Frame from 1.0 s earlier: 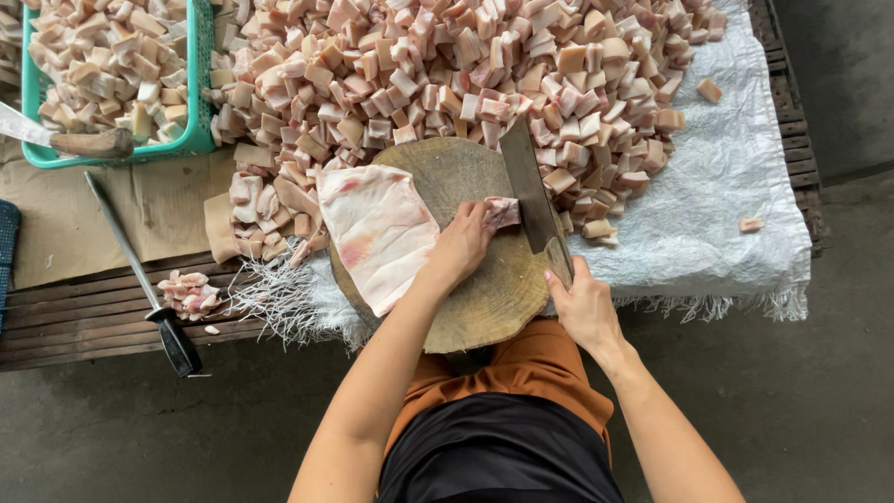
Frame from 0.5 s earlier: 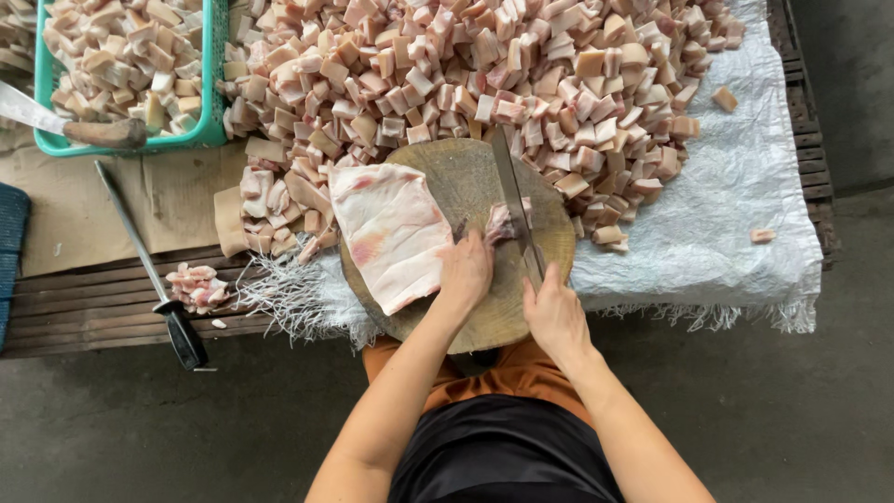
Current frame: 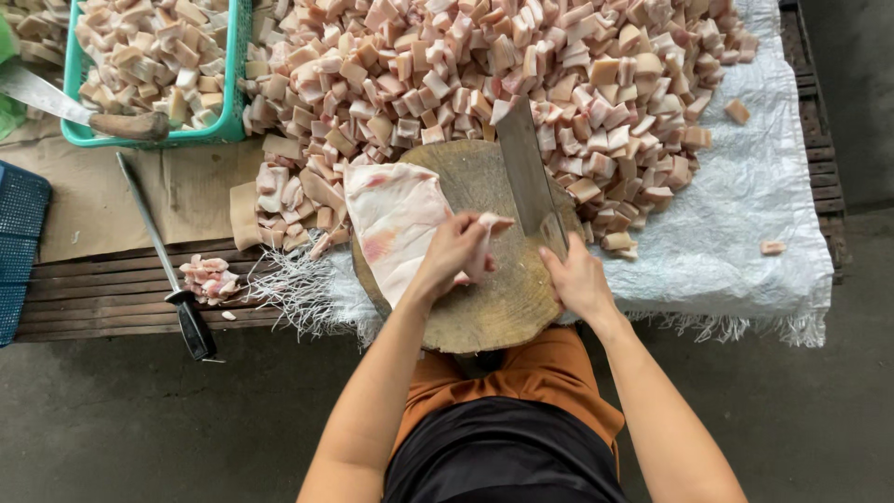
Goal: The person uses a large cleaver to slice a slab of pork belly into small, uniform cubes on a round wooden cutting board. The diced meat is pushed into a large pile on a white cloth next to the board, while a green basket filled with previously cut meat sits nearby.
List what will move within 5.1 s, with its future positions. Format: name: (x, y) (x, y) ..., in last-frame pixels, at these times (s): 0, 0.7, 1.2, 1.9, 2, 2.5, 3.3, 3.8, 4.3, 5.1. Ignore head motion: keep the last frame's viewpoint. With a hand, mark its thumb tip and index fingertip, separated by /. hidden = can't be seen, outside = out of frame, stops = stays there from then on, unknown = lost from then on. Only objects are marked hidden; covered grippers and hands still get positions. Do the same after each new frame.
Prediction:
large steel cleaver: (531, 179) (516, 216) (554, 129) (566, 133) (585, 122) (542, 167) (526, 179) (595, 210) (599, 207) (577, 203)
flat slab of pork belly: (397, 226) (397, 226) (397, 226) (397, 226) (397, 226) (397, 226) (397, 226) (397, 226) (417, 235) (404, 218)
narrow strip of pork belly: (482, 243) (493, 239) (484, 233) (500, 217) (501, 217) (495, 225) (495, 235) hidden hidden hidden
left hand: (486, 222)/(491, 222) (474, 245)/(473, 229) (476, 243)/(472, 233) (489, 224)/(490, 203) (488, 220)/(482, 206) (489, 223)/(485, 213) (492, 243)/(489, 233) (561, 222)/(536, 174) (480, 163)/(478, 170) (432, 264)/(439, 239)
right hand: (543, 250)/(554, 247) (532, 277)/(555, 272) (548, 267)/(560, 263) (577, 257)/(592, 243) (579, 257)/(596, 248) (560, 271)/(574, 260) (538, 247)/(540, 245) (585, 288)/(593, 291) (588, 289)/(601, 293) (586, 284)/(601, 280)

